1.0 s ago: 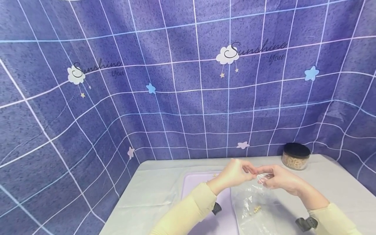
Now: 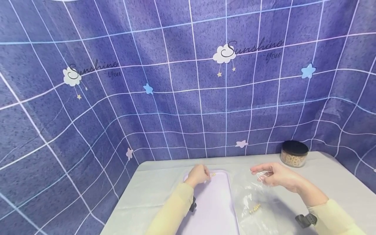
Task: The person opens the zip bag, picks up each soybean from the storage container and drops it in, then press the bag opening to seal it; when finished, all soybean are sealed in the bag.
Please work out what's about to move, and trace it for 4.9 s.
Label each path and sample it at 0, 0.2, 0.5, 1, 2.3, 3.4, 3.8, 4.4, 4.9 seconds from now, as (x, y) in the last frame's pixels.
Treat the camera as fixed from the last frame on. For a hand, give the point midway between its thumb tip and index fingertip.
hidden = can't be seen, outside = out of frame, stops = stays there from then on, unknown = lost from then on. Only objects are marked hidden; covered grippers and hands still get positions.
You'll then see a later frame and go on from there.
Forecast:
small yellow soybean: hidden (209, 181) (208, 181) (215, 173) hidden hidden hidden hidden hidden
small yellow soybean: hidden hidden hidden hidden hidden (208, 182) (207, 183) (248, 172) hidden
left hand: (205, 178) (204, 180) (203, 180) (211, 173) (229, 158) (204, 182) (205, 179) (244, 172) (247, 167)

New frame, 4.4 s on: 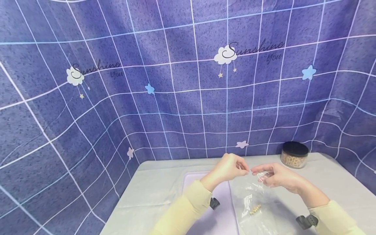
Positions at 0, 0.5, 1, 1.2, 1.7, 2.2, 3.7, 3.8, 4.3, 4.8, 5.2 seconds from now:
left hand: (244, 172) (247, 167) (212, 166) (210, 173) (210, 175) (213, 170) (220, 163) (217, 165) (209, 179) (208, 180) (211, 178)

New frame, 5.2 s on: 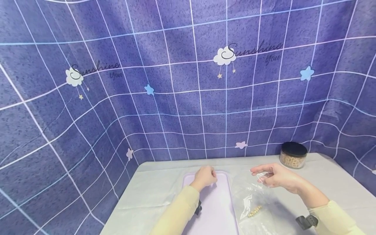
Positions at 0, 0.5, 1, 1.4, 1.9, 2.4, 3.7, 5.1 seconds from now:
small yellow soybean: (216, 179) (242, 170) (252, 175) hidden hidden hidden hidden hidden
small yellow soybean: hidden hidden hidden hidden hidden (214, 175) (251, 173) hidden
left hand: (211, 178) (238, 170) (247, 175) (228, 164) (213, 172) (211, 177) (245, 173) (211, 171)

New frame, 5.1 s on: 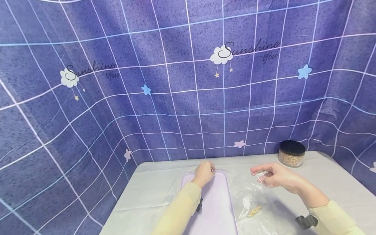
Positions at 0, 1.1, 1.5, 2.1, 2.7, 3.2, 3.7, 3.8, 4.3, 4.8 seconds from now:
small yellow soybean: hidden (220, 173) (238, 164) (254, 180) hidden hidden hidden hidden hidden hidden
left hand: (210, 171) (215, 173) (234, 164) (250, 180) (249, 175) (240, 173) (237, 176) (238, 176) (234, 169) (232, 165)
right hand: (254, 178) (255, 178) (255, 177) (254, 178) (255, 178) (255, 176) (255, 174) (255, 172) (263, 163) (267, 172)

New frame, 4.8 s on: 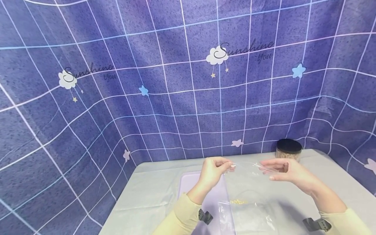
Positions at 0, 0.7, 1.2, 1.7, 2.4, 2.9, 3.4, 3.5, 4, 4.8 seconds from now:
clear plastic zip bag: (247, 193) (247, 194) (247, 194) (252, 193) (256, 193) (256, 193) (255, 193) (255, 193) stops
left hand: (229, 163) (226, 163) (223, 162) (241, 157) (250, 162) (250, 163) (250, 164) (249, 164) (246, 165) (241, 166)
right hand: (263, 169) (266, 166) (267, 165) (261, 163) (259, 163) (257, 164) (257, 163) (257, 164) (261, 163) (265, 162)

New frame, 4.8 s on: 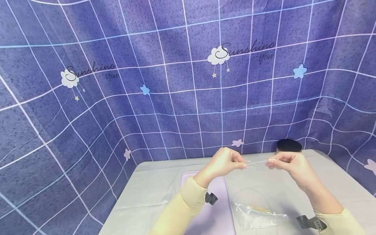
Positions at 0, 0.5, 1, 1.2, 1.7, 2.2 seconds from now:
left hand: (242, 166) (238, 166) (232, 164) (230, 164) (227, 164) (230, 162)

